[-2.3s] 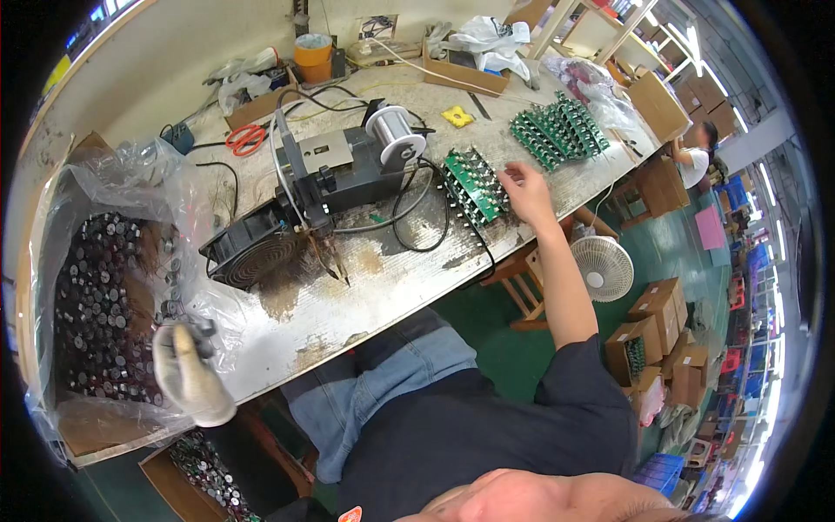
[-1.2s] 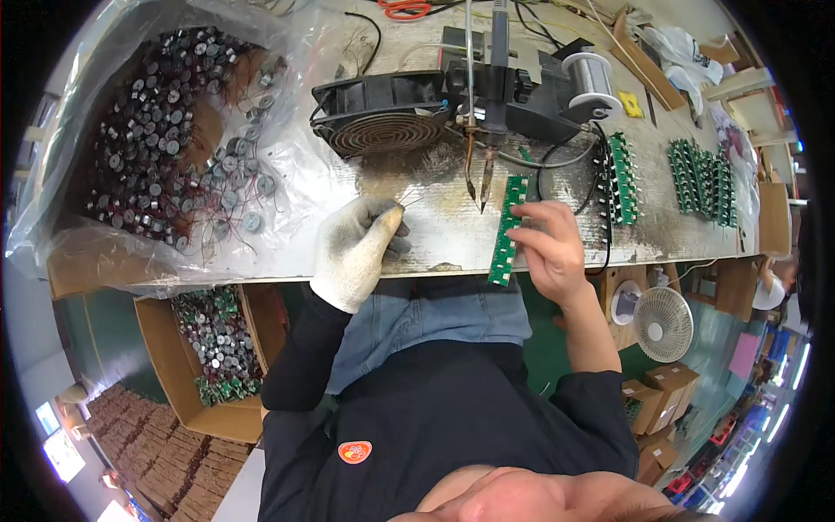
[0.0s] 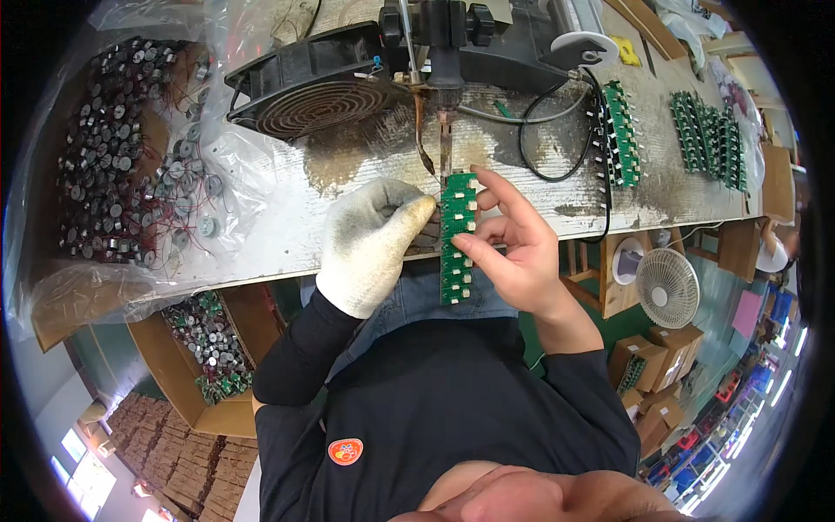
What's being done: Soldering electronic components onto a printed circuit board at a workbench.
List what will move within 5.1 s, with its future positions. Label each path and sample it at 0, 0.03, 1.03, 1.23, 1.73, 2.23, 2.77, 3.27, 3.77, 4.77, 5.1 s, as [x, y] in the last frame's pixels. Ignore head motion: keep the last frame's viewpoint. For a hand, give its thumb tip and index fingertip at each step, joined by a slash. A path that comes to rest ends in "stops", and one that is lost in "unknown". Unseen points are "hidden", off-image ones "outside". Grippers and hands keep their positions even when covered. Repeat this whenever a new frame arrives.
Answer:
green circuit board strip: [457, 238] [457, 237] [455, 242] [456, 242] [454, 240] [481, 207] [480, 199] [481, 200] [479, 203] [456, 221] [455, 223]
small round wired component: [214, 185] [214, 185] [214, 185] [214, 185] [214, 185] [214, 185] [230, 189] [244, 192] [251, 214] hidden hidden
left hand: [425, 204]/[428, 206] [424, 205]/[427, 205] [424, 198]/[427, 202] [424, 194]/[427, 200] [420, 191]/[424, 201] [299, 200]/[280, 185] [238, 175]/[216, 177] [288, 216]/[271, 217] [290, 229]/[271, 214] [423, 207]/[427, 205] [424, 200]/[429, 202]
right hand: [461, 245]/[476, 173] [460, 245]/[476, 173] [459, 250]/[476, 179] [461, 250]/[479, 178] [456, 251]/[476, 177] [475, 220]/[501, 157] [474, 210]/[496, 154] [476, 211]/[496, 155] [470, 217]/[493, 157] [461, 236]/[471, 177] [460, 240]/[470, 184]

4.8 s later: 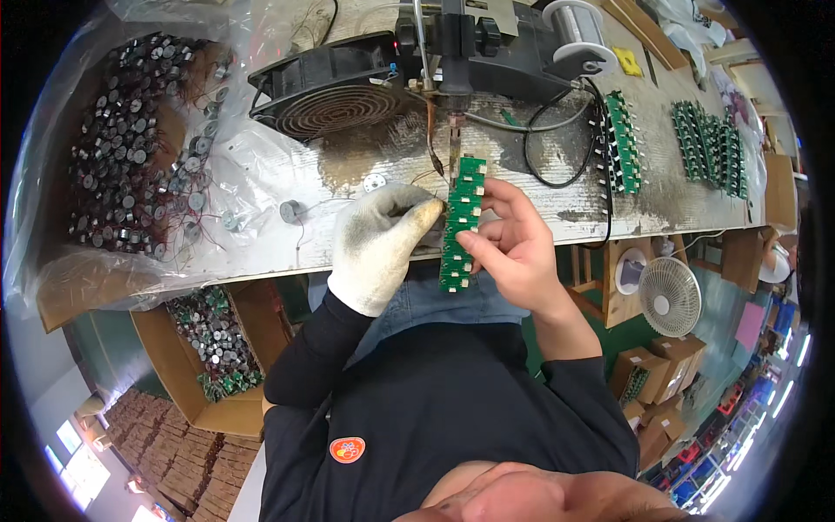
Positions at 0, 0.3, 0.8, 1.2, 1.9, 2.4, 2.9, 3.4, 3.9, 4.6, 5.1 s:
green circuit board strip: [462, 223] [461, 225] [463, 222] [461, 227] [462, 227] [464, 229] [470, 210] [467, 209] stops
left hand: [431, 208]/[434, 208] [432, 203]/[436, 205] [432, 198]/[437, 199] [430, 200]/[438, 202] [435, 196]/[440, 200] [429, 216]/[425, 200] [280, 227]/[281, 191] [280, 192]/[284, 181] [403, 218]/[410, 216] [435, 207]/[431, 212] [432, 202]/[429, 206]
right hand: [467, 238]/[477, 181] [466, 241]/[475, 189] [467, 238]/[477, 185] [465, 240]/[475, 190] [466, 241]/[474, 191] [466, 241]/[474, 191] [476, 217]/[484, 170] [471, 221]/[480, 170] [461, 235]/[476, 169] stops

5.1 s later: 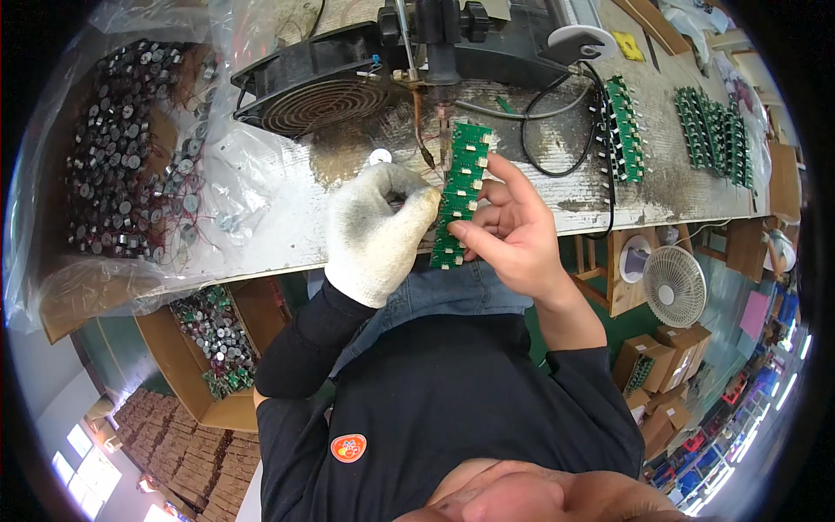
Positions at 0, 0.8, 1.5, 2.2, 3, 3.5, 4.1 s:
green circuit board strip: [462, 196] [458, 204] [458, 203] [475, 175] [471, 172] [465, 175] [464, 186]
small round wired component: [227, 219] [227, 219] [227, 219] [227, 219] [235, 240] hidden hidden
left hand: [427, 195]/[424, 199] [426, 192]/[421, 197] [428, 192]/[417, 191] [312, 215]/[284, 197] [253, 212]/[240, 209] [381, 209]/[388, 207] [420, 201]/[417, 203]
right hand: [460, 230]/[477, 156] [457, 236]/[471, 165] [456, 237]/[477, 162] [468, 207]/[493, 141] [458, 218]/[490, 136] [457, 227]/[485, 142] [458, 241]/[486, 148]

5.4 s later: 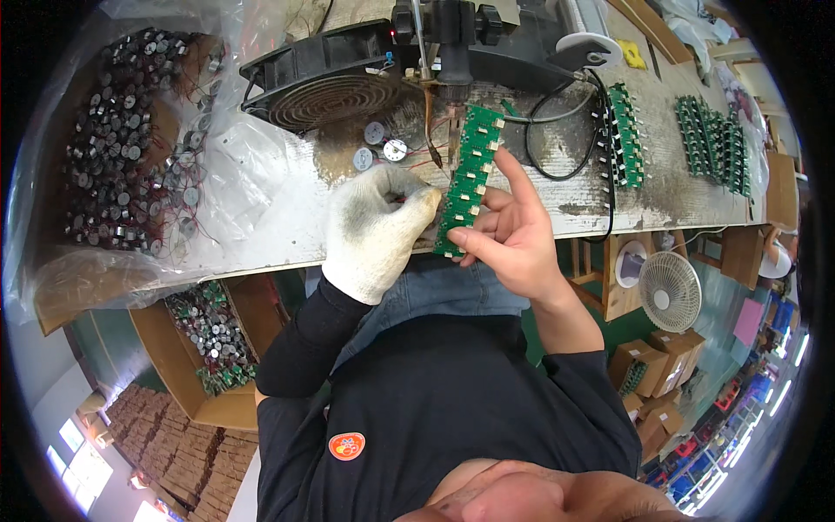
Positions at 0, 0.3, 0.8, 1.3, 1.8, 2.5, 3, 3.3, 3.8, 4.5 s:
green circuit board strip: [470, 181] [468, 183] [468, 184] [469, 183] [467, 181] [484, 163] [484, 166] [475, 165] [477, 164] [466, 166]
small round wired component: hidden hidden hidden hidden hidden [185, 234] [208, 243] hidden hidden hidden
left hand: [431, 193]/[427, 197] [424, 199]/[425, 204] [425, 195]/[427, 196] [426, 189]/[429, 191] [423, 207]/[407, 188] [211, 242]/[203, 222] [228, 228]/[223, 217] [304, 212]/[297, 193] [313, 202]/[310, 184] [420, 206]/[417, 207]
right hand: [459, 236]/[491, 145] [460, 236]/[490, 147] [460, 239]/[491, 150] [460, 240]/[493, 148] [456, 237]/[490, 147] [473, 209]/[499, 140] [474, 210]/[501, 141] [465, 215]/[492, 143] stops

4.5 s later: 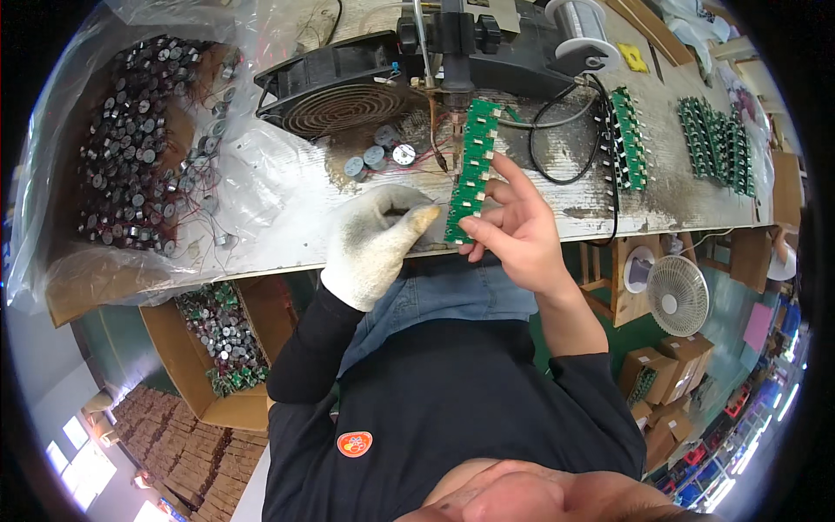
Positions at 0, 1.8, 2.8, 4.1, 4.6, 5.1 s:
green circuit board strip: [472, 171] [479, 169] [490, 162] [495, 159] [482, 162] [481, 161]
small round wired component: hidden hidden hidden [181, 259] [280, 180] hidden
left hand: [428, 210]/[425, 212] [440, 193]/[434, 198] [414, 237]/[397, 188] [158, 245]/[158, 231] [262, 184]/[266, 170] [430, 215]/[424, 214]
right hand: [469, 223]/[486, 154] [472, 226]/[495, 152] [478, 218]/[504, 150] [484, 206]/[504, 147] [475, 217]/[496, 151] [477, 218]/[494, 149]

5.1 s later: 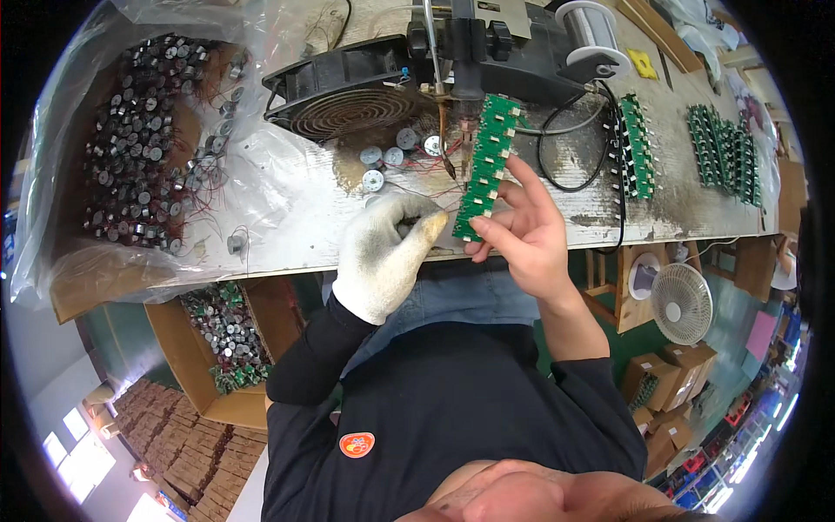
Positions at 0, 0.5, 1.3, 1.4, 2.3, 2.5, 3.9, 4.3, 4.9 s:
left hand: [436, 221]/[430, 219] [444, 210]/[441, 213] [445, 208]/[442, 210] [444, 207]/[442, 210] [438, 205]/[438, 209] [436, 204]/[435, 209] [437, 202]/[432, 205] [436, 205]/[430, 207] [329, 247]/[302, 217]
right hand: [482, 225]/[502, 155] [483, 218]/[507, 146] stops

